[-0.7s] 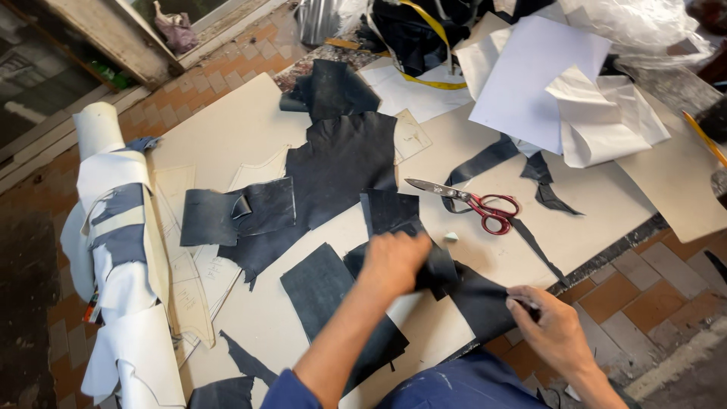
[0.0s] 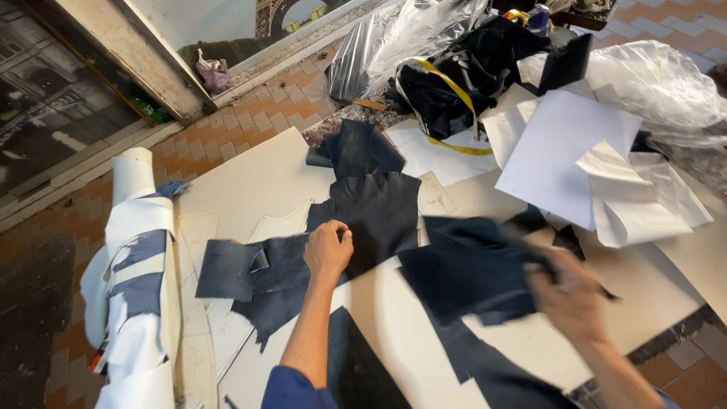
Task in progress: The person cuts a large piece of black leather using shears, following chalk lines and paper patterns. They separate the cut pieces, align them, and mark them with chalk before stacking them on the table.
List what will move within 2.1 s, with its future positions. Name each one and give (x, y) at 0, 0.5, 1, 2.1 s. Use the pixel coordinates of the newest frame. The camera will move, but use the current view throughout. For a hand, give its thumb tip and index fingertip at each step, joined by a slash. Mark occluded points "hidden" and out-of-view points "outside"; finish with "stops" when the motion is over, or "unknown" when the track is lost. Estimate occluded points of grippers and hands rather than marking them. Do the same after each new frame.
stack of cut black leather pieces: (475, 270) (574, 254) stops
long rectangular black leather piece: (358, 147) (365, 147) (363, 102) (433, 364)
left hand: (348, 233)/(345, 231) (358, 153)/(336, 154) (351, 109)/(348, 99) (348, 398)/(341, 385)
right hand: (534, 272)/(532, 259) (639, 317)/(682, 295) (614, 348)/(648, 316) (486, 336)/(484, 311)

